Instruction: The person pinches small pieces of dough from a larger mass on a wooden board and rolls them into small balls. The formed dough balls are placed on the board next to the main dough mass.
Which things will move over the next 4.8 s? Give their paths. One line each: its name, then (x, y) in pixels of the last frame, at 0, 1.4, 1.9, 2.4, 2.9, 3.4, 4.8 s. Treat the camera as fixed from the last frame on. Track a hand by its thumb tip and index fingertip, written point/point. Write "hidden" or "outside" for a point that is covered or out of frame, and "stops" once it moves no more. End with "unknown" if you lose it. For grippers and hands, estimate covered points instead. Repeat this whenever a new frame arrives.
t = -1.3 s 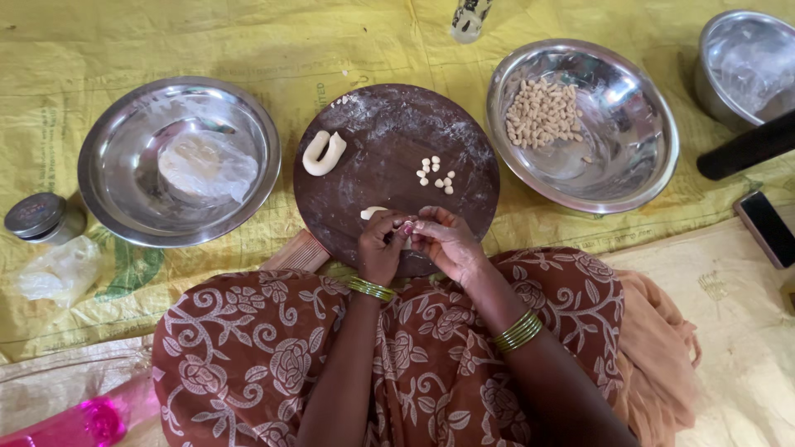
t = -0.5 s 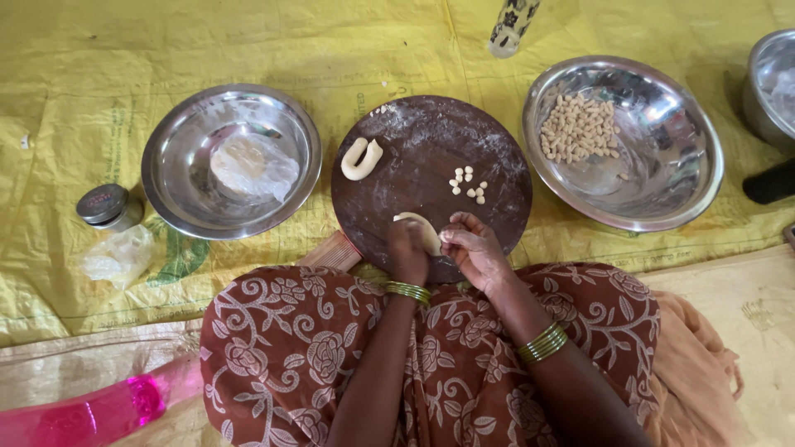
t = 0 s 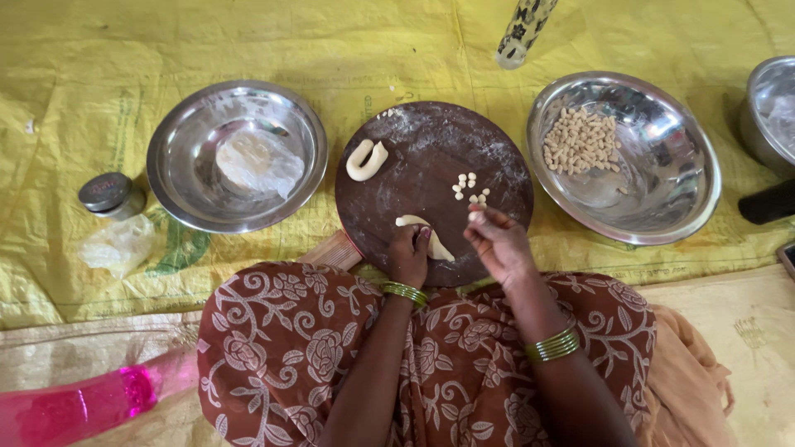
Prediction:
short tapered dough strip: (431, 237) (425, 230) (425, 234) (418, 227) (417, 224) (406, 220) (406, 220)
small dough ball: hidden hidden hidden (443, 254) (448, 253) (460, 232) (445, 234)
left hand: (428, 229)/(425, 229) (456, 235)/(428, 203) (422, 225)/(416, 226) (434, 266)/(441, 244) (438, 249)/(442, 242) (451, 243)/(450, 220) (443, 234)/(445, 225)
right hand: (479, 218)/(474, 211) (452, 227)/(443, 226) (468, 240)/(471, 238) (443, 258)/(453, 252) (452, 252)/(445, 253) (467, 231)/(461, 231) (452, 236)/(445, 236)

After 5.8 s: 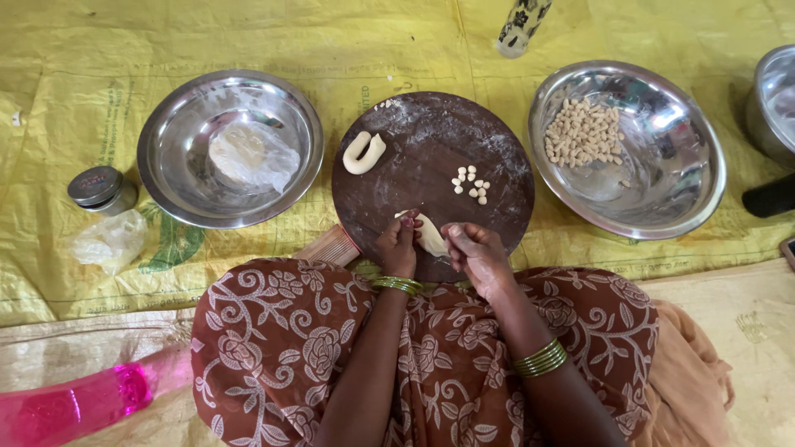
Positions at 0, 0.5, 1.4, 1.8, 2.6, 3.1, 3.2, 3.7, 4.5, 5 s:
short tapered dough strip: (427, 232) (428, 232) (425, 230) (423, 226) (432, 218) (426, 217) (426, 222) (426, 226) (433, 213) (442, 202)
small dough ball: hidden hidden hidden (474, 211) (485, 183) (491, 166) stops
left hand: (407, 217)/(416, 212) (412, 218)/(420, 214) (404, 215)/(412, 214) (404, 211)/(414, 213) (428, 203)/(431, 202) (430, 218)/(428, 197) (427, 220)/(430, 203) (414, 216)/(422, 210) (436, 256)/(442, 230) (436, 249)/(433, 203)
right hand: (454, 228)/(447, 236) (467, 223)/(460, 220) (470, 217)/(463, 214) (480, 210)/(476, 203) (496, 157)/(496, 155) (443, 218)/(436, 210) (461, 210)/(456, 209) (452, 240)/(456, 239) (452, 248)/(455, 244) (444, 221)/(443, 225)

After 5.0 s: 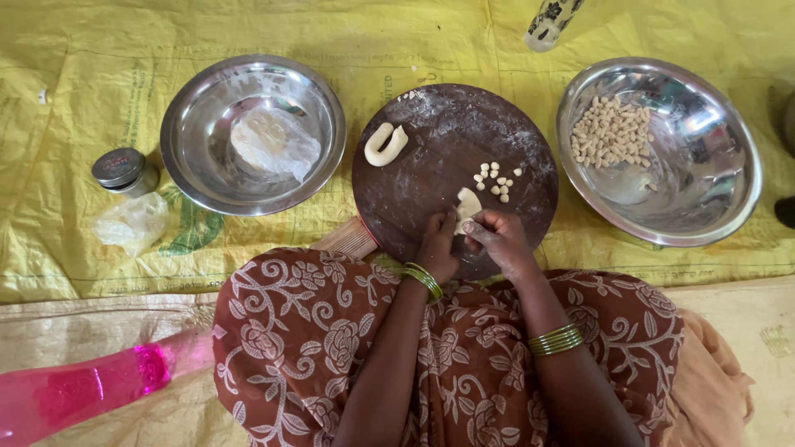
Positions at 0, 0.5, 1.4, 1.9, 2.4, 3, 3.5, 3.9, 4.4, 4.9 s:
short tapered dough strip: (467, 209) (455, 224) (452, 225) (453, 226) (454, 224) (467, 216) stops
small dough ball: hidden (476, 223) (489, 214) (492, 217) (491, 216) (467, 223) (476, 222) (459, 226) (465, 232) (467, 234)
left hand: (454, 253)/(454, 207) (444, 234)/(448, 223) (428, 234)/(429, 212) (433, 237)/(434, 216) (435, 236)/(437, 213) (460, 234)/(471, 208) (465, 239)/(463, 215) (452, 221)/(451, 217) (462, 224)/(464, 218) (462, 227)/(465, 223)
right hand: (465, 227)/(464, 230) (480, 218)/(474, 224) (490, 214)/(487, 203) (493, 215)/(495, 208) (493, 215)/(494, 204) (474, 224)/(472, 205) (484, 212)/(473, 221) (477, 216)/(460, 227) (472, 221)/(459, 229) (472, 229)/(460, 230)

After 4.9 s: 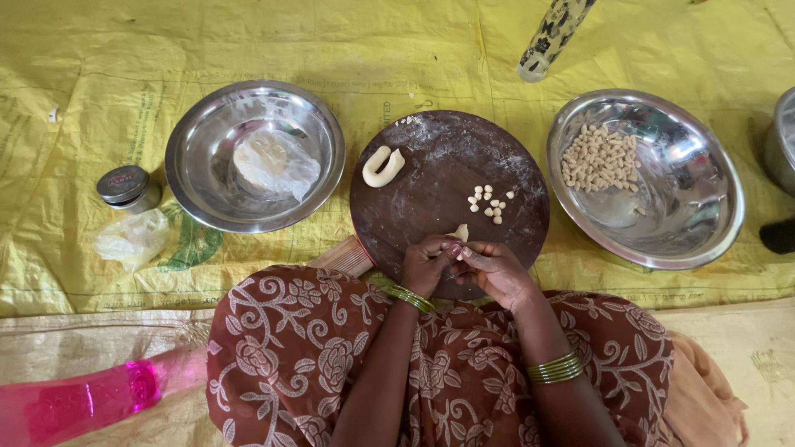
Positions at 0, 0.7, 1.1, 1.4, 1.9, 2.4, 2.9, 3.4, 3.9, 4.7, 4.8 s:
short tapered dough strip: (460, 233) (460, 233) (460, 233) (454, 243) (453, 241) (453, 249) (459, 263) (457, 252) (449, 231) (448, 231) (437, 236)
left hand: (456, 248)/(459, 244) (457, 252)/(460, 246) (450, 248)/(447, 245) (445, 249)/(439, 247) (444, 254)/(449, 247) (446, 251)/(442, 246) (446, 254)/(440, 251) (448, 247)/(438, 248) (442, 236)/(443, 225) (445, 249)/(440, 226) (445, 252)/(441, 225)
right hand: (466, 250)/(454, 251) (465, 251)/(453, 256) (456, 259)/(450, 264) (451, 272)/(451, 274) (482, 242)/(477, 241) (480, 240)/(481, 257) (480, 265)/(486, 257) (481, 252)/(487, 257) (506, 220)/(507, 214) (458, 252)/(456, 239) (457, 251)/(455, 238)

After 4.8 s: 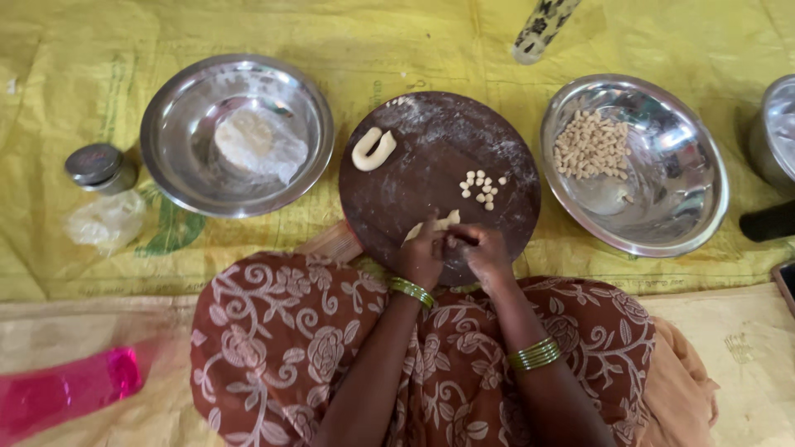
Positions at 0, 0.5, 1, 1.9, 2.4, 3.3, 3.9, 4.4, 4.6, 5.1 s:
short tapered dough strip: (434, 226) (435, 235) (440, 235) (446, 232) (419, 227) (401, 222) stops
small dough ball: hidden hidden hidden (448, 246) (447, 249) (471, 234) (460, 236) (460, 237) (456, 242) (466, 239)
left hand: (439, 241)/(436, 213) (408, 253)/(403, 234) (426, 233)/(425, 228) (440, 258)/(446, 235) (412, 221)/(405, 213) (437, 247)/(443, 226) (452, 238)/(451, 224) (452, 236)/(450, 228) (450, 235)/(453, 229) (456, 246)/(464, 235)
right hand: (452, 240)/(450, 227) (488, 220)/(481, 223) (450, 241)/(444, 221) (448, 245)/(450, 244) (469, 253)/(458, 250) (481, 230)/(473, 224) (472, 232)/(464, 239) (481, 227)/(461, 238) (465, 237)/(455, 240) (470, 235)/(458, 245)

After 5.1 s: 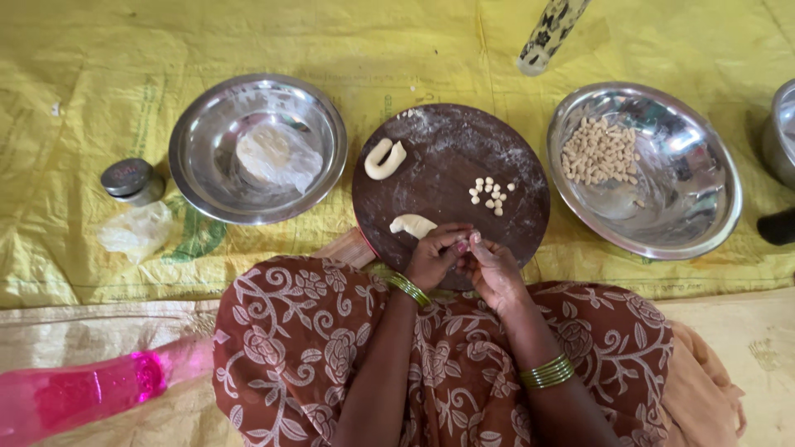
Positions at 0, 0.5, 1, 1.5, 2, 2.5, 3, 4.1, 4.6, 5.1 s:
small dough ball: (472, 238) (464, 240) (456, 242) (472, 237) (473, 238) (482, 236) (525, 168) hidden hidden hidden
left hand: (462, 244)/(470, 235) (454, 237)/(451, 233) (418, 223)/(419, 226) (417, 222)/(416, 227) (417, 223)/(419, 229) (417, 224)/(418, 228) (416, 224)/(422, 227) (447, 238)/(444, 230) (443, 242)/(444, 222) (443, 247)/(440, 231)
right hand: (475, 234)/(464, 244) (463, 241)/(452, 246) (461, 240)/(452, 243) (473, 239)/(473, 228) (482, 233)/(465, 235) (489, 231)/(477, 234) (537, 167)/(530, 166) (447, 248)/(440, 232) (501, 221)/(496, 227) (452, 247)/(446, 233)

